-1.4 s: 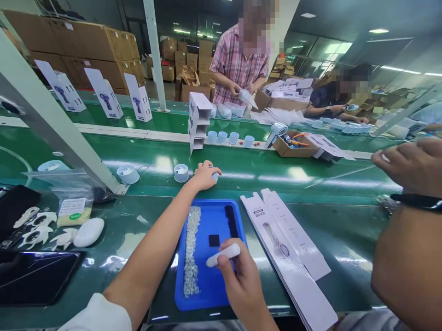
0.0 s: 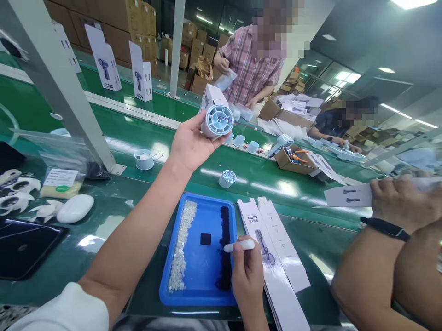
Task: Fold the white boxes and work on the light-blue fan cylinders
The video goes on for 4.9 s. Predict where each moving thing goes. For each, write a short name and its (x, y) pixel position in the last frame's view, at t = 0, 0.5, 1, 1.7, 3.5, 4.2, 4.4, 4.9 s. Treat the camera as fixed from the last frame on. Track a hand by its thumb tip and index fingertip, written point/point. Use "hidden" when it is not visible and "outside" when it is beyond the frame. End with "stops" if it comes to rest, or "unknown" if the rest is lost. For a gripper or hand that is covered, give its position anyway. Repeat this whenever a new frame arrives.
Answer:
white pen-shaped tool: (239, 246) (242, 244) (243, 242) (269, 225) (247, 205) (210, 238) (206, 238) (240, 249)
light-blue fan cylinder: (218, 121) (216, 121) (217, 122) (237, 153) (222, 171) (240, 186) stops
light-blue fan cylinder: (144, 159) (144, 159) (144, 159) (144, 159) (144, 159) (194, 166) (193, 158) (209, 136)
left hand: (204, 109)/(215, 108) (202, 109)/(214, 106) (203, 108)/(214, 106) (243, 128)/(238, 138) (238, 174)/(231, 158) (195, 171)/(199, 165) (197, 162)/(200, 156) (213, 130)/(204, 126)
right hand: (238, 246)/(236, 243) (244, 240)/(241, 239) (246, 239)/(243, 237) (267, 226)/(272, 220) (249, 212)/(242, 207) (210, 238)/(207, 233) (206, 241)/(202, 235) (237, 248)/(236, 241)

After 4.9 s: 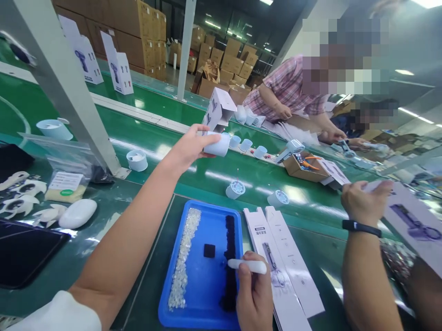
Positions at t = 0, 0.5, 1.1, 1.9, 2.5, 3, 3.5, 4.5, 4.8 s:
white pen-shaped tool: (247, 266) (242, 266) (232, 267) (303, 227) (245, 211) hidden hidden (226, 248) (215, 249)
light-blue fan cylinder: (217, 143) (213, 127) (217, 136) (290, 159) (296, 182) (355, 235) (258, 161) (232, 180) (232, 180)
light-blue fan cylinder: (137, 160) (137, 160) (137, 160) (137, 160) (137, 160) (137, 160) (137, 160) (192, 172) (204, 157)
left hand: (220, 137)/(211, 132) (205, 115)/(208, 118) (212, 121)/(215, 125) (278, 152)/(261, 158) (283, 160)/(259, 178) (306, 177)/(271, 213) (250, 174)/(243, 158) (199, 174)/(200, 167) (210, 159)/(207, 148)
right hand: (243, 265)/(243, 256) (238, 266)/(237, 258) (229, 266)/(226, 260) (303, 227)/(303, 224) (378, 169)/(356, 164) (433, 165)/(366, 157) (381, 163)/(362, 163) (228, 247)/(222, 241) (215, 250)/(211, 241)

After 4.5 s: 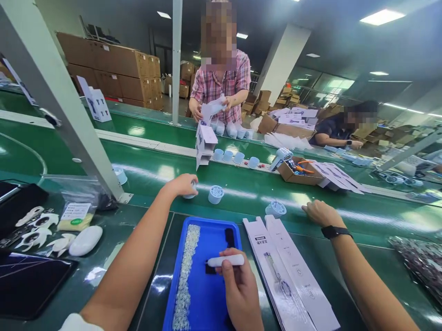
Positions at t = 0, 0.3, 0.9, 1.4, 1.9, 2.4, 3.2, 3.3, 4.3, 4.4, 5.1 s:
white pen-shaped tool: (225, 261) (215, 263) (213, 274) (248, 272) (241, 274) (224, 261) (277, 233) (275, 233) (243, 231) (245, 228) (231, 258)
light-blue fan cylinder: (191, 190) (197, 176) (196, 174) (198, 158) (201, 159) (216, 163) (249, 181) (249, 181) (254, 210) (257, 207) (219, 206)
left hand: (197, 191)/(197, 185) (204, 177)/(201, 167) (204, 175)/(199, 161) (201, 152)/(193, 152) (200, 146)/(201, 150) (219, 154)/(214, 156) (253, 167)/(238, 176) (254, 168)/(238, 177) (253, 175)/(247, 199) (261, 180)/(250, 197) (211, 201)/(213, 192)
right hand: (227, 260)/(222, 255) (215, 264)/(211, 256) (209, 269)/(205, 274) (251, 273)/(242, 270) (239, 274)/(233, 276) (225, 264)/(221, 268) (277, 236)/(274, 228) (276, 235)/(273, 228) (412, 226)/(352, 228) (409, 223)/(350, 226) unknown

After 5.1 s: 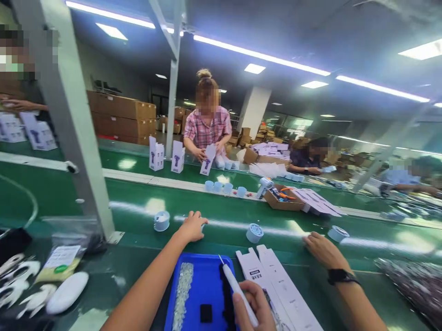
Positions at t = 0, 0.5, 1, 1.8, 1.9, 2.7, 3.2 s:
white pen-shaped tool: (227, 296) (219, 325) (208, 315) (247, 325) (246, 325) (246, 316) (256, 279)
light-blue fan cylinder: (211, 237) (192, 238) stops
light-blue fan cylinder: (162, 221) (168, 229) (168, 219) (177, 218) (178, 215) (180, 213) (203, 220)
left hand: (206, 236)/(208, 226) (182, 218)/(180, 215) (187, 209)/(184, 204) (195, 199)/(185, 198) (194, 195)/(188, 197) (192, 193)/(191, 195) (224, 203)/(218, 208)

